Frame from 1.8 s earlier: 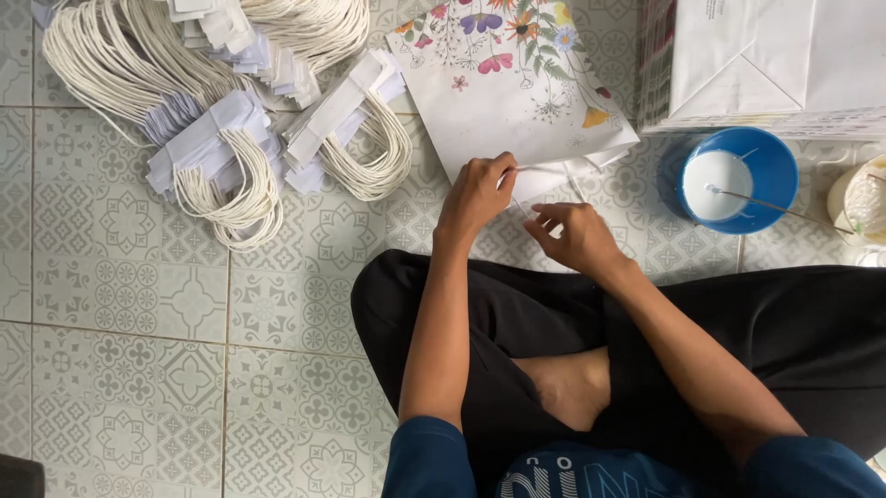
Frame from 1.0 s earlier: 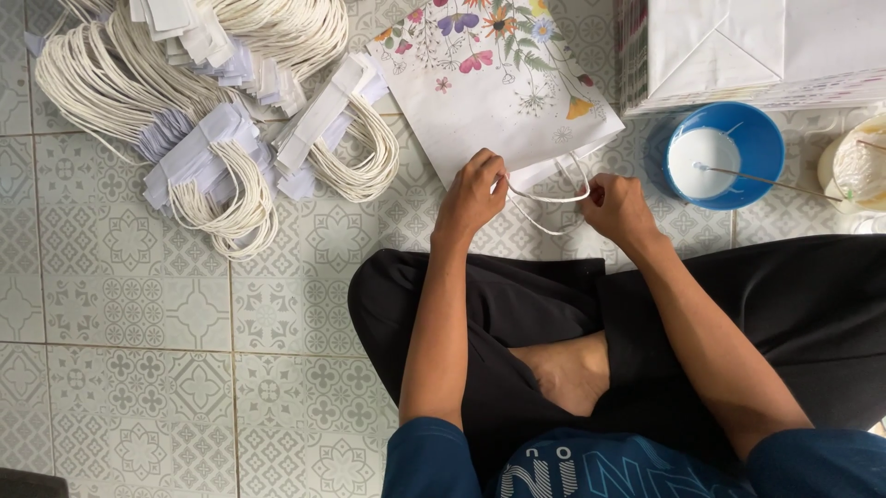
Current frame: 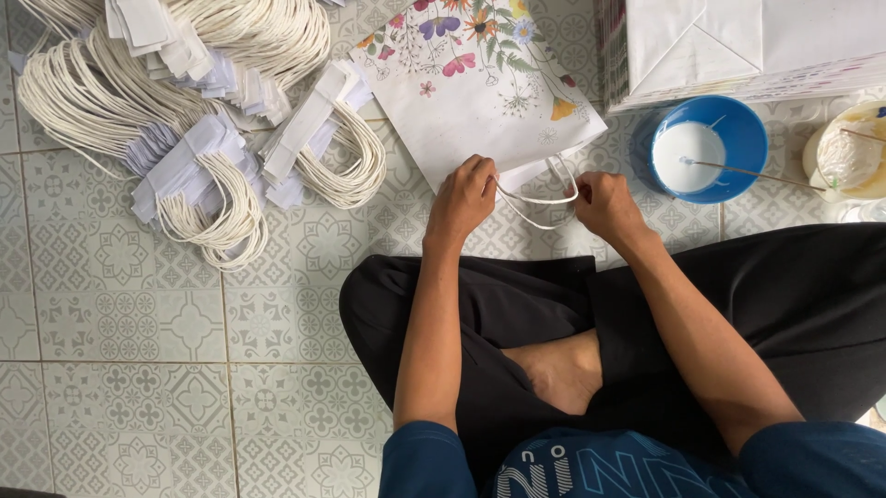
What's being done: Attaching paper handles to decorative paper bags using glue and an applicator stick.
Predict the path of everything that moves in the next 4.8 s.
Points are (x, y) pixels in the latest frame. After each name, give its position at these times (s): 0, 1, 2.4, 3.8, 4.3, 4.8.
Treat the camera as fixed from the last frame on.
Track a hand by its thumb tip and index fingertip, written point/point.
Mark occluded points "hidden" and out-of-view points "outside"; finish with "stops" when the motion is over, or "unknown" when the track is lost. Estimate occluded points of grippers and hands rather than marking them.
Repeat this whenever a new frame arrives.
left hand: (489, 180)/(488, 185) (514, 232)/(519, 213) (497, 205)/(502, 170) (471, 169)/(478, 165) (468, 163)/(476, 160) (473, 168)/(480, 164)
right hand: (579, 199)/(575, 196) (561, 198)/(574, 189) (567, 186)/(570, 165) (576, 197)/(578, 178) (593, 193)/(592, 177) (584, 194)/(586, 181)

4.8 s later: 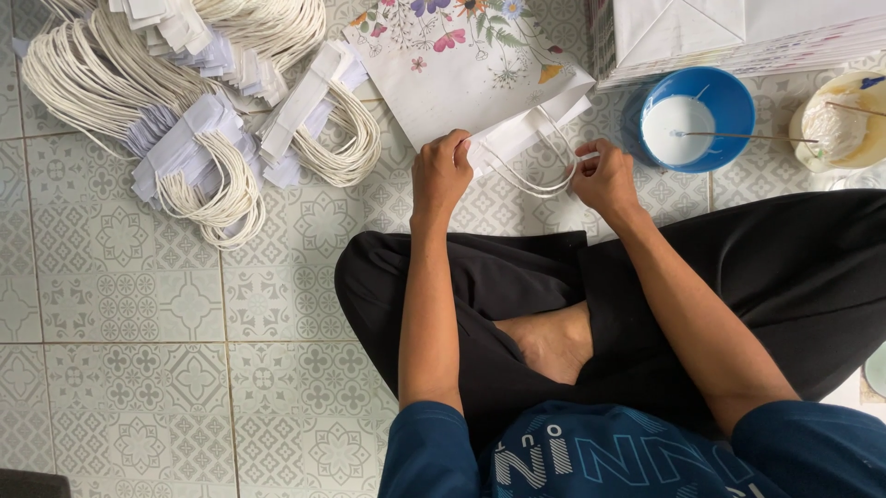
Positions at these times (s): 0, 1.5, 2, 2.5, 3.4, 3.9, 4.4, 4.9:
left hand: (464, 144)/(470, 140) (464, 146)/(469, 143) (477, 161)/(477, 158) (489, 182)/(494, 163) (493, 182)/(501, 169) (495, 174)/(487, 170) (483, 171)/(479, 166) (474, 177)/(475, 171)
right hand: (575, 171)/(577, 158) (571, 175)/(571, 170) (571, 177)/(570, 170) (548, 193)/(559, 172) (539, 223)/(557, 225) (519, 189)/(518, 154) (506, 184)/(503, 146) (478, 210)/(473, 176)

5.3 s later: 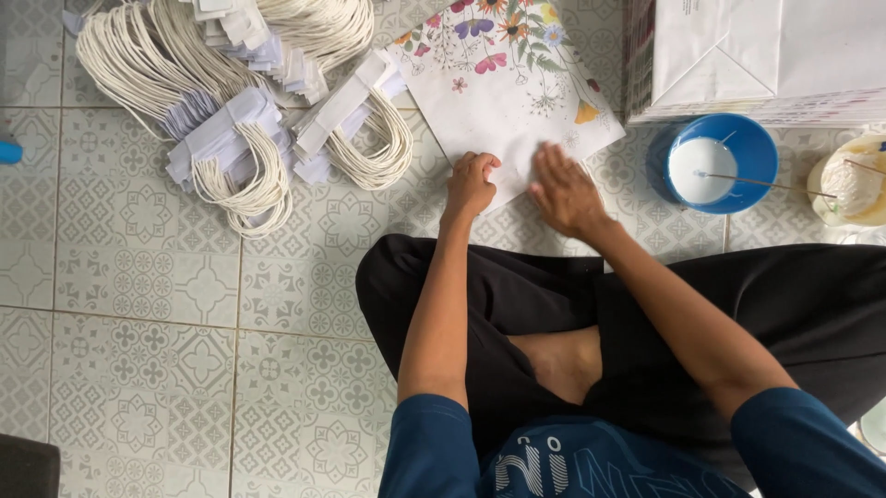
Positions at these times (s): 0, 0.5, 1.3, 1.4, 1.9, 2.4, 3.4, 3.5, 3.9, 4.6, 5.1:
white paper bag with wildflower print: (503, 89) (495, 86) (505, 94) (508, 92) (537, 103) (655, 147) outside outside outside outside outside
left hand: (487, 178)/(496, 170) (508, 178)/(491, 166) (495, 191)/(488, 181) (495, 184)/(489, 181) (361, 212)/(372, 153) (473, 262)/(435, 217) (709, 15)/outside (724, 3)/outside (674, 101)/(643, 34) (573, 103)/(545, 73) (559, 53)/(543, 39)
right hand: (531, 184)/(536, 151) (549, 167)/(552, 140) (573, 142)/(593, 122) (578, 141)/(590, 121) (681, 188)/(644, 189) (855, 267)/outside outside outside (882, 43)/outside (627, 15)/(624, 11) outside

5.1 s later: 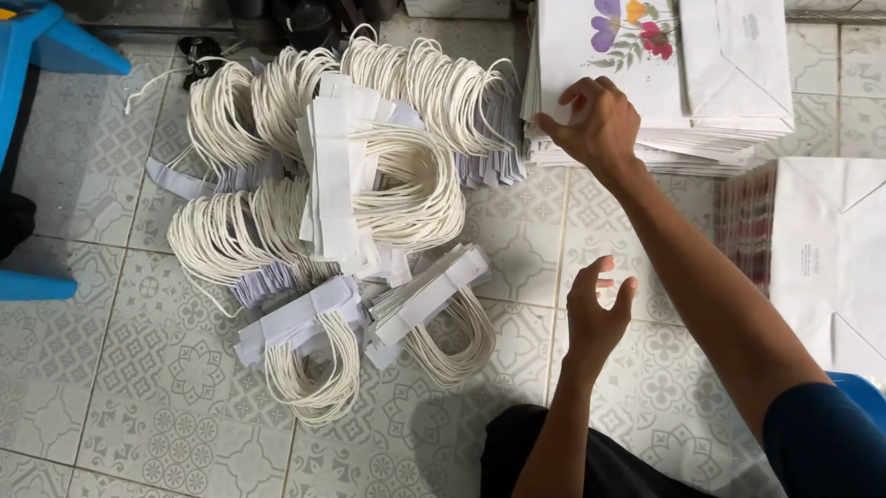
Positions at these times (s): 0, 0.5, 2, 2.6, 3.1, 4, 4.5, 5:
white paper bag with purple and red bouquet: (658, 53) (653, 55) (612, 278) (601, 240) stops
white cord handle with paper strip: hidden hidden hidden hidden hidden (433, 259) (437, 254) (550, 282)
left hand: (633, 286)/(613, 259) (627, 282)/(607, 264) (562, 352)/(525, 320) (598, 446)/(575, 424) (458, 331)/(449, 320) (429, 300)/(424, 294) (438, 298)/(429, 292) (550, 319)/(534, 315)
right hand: (543, 119)/(569, 106) (553, 148)/(560, 123) (675, 386)/(704, 346) (641, 385)/(638, 360) (632, 378)/(625, 364) (467, 258)/(471, 254) (479, 255)/(484, 256) (591, 287)/(598, 284)

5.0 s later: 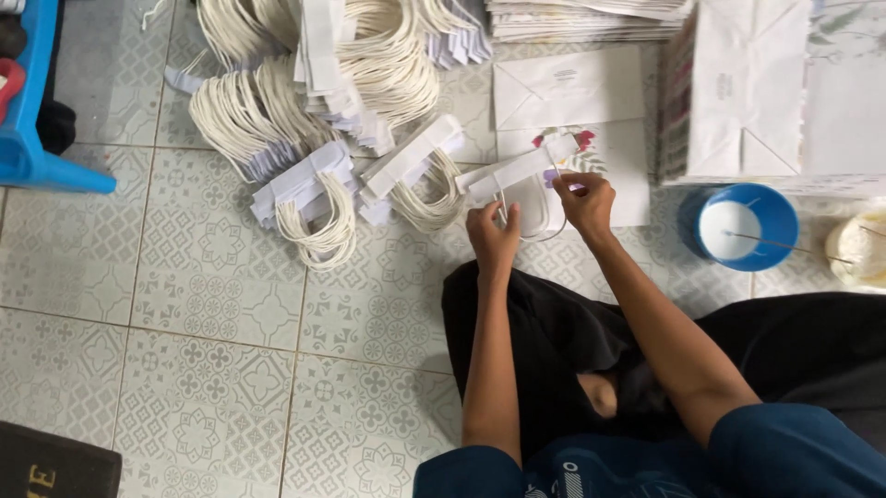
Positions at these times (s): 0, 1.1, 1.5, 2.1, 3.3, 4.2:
white cord handle with paper strip: (519, 177) (644, 218) (628, 223) (626, 225) (690, 226) (701, 230)
white cord handle with paper strip: (509, 174) (489, 160) stops
thin glue applicator stick: (785, 245) (752, 225) (756, 215) (763, 207) (755, 230) (720, 235)
left hand: (518, 208)/(505, 207) (618, 212)/(618, 202) (599, 218)/(603, 210) (597, 221)/(602, 215) (659, 236)/(653, 204) (666, 240)/(663, 204)
right hand: (558, 182)/(564, 179) (768, 233)/(762, 228) (775, 231)/(775, 230) (779, 222)/(775, 215) (781, 247)/(781, 247) (748, 249)/(749, 248)

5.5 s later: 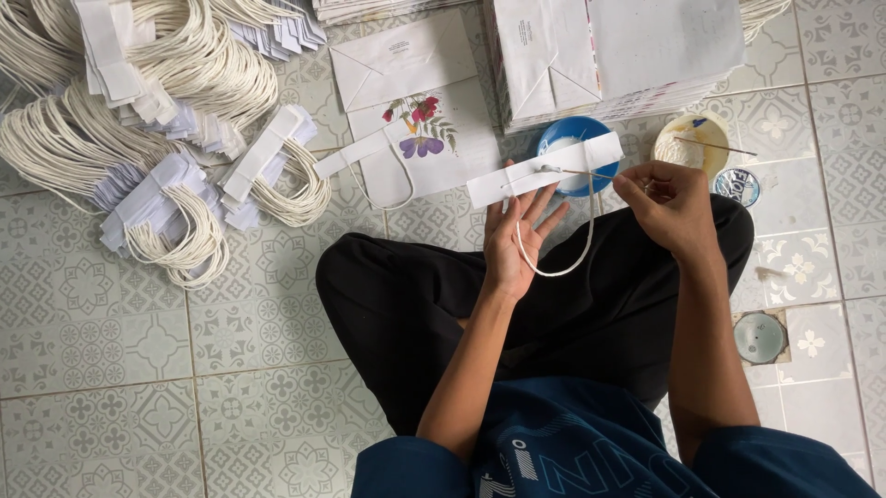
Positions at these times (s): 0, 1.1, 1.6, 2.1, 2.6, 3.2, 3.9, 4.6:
white cord handle with paper strip: (545, 177) (545, 178) (560, 201) (562, 201) (563, 201) (558, 197) (546, 196) (552, 199)
thin glue applicator stick: (584, 173) (632, 165) (578, 196) (571, 198) (584, 198) (600, 193) (624, 190) (571, 201)
left hand: (514, 196)/(508, 161) (511, 200)/(508, 164) (531, 212)/(534, 176) (534, 213)/(536, 176) (533, 211)/(535, 174) (525, 210)/(529, 176) (516, 209)/(519, 176) (524, 211)/(523, 177)
right hand: (621, 182)/(622, 183) (665, 182)/(665, 179) (611, 202)/(615, 196) (604, 207)/(609, 198) (615, 206)/(619, 199) (633, 205)/(638, 200) (656, 203)/(661, 196) (605, 209)/(610, 201)

